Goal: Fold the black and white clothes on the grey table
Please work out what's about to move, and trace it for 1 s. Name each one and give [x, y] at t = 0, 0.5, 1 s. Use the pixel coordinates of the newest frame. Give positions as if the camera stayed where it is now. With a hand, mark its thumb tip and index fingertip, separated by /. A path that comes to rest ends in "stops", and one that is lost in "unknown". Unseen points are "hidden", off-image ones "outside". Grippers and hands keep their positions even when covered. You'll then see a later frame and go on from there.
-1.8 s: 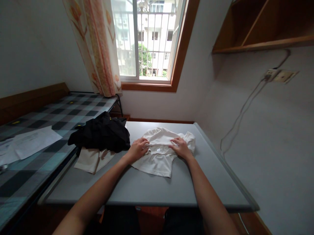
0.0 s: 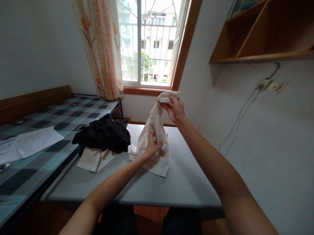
white shirt: [154, 134] [155, 137] [158, 153]
left hand: [164, 141]/[157, 132] [140, 121]/[139, 126] [139, 141]/[142, 140]
right hand: [168, 93]/[168, 95] [196, 113]/[198, 112] [198, 152]/[192, 149]

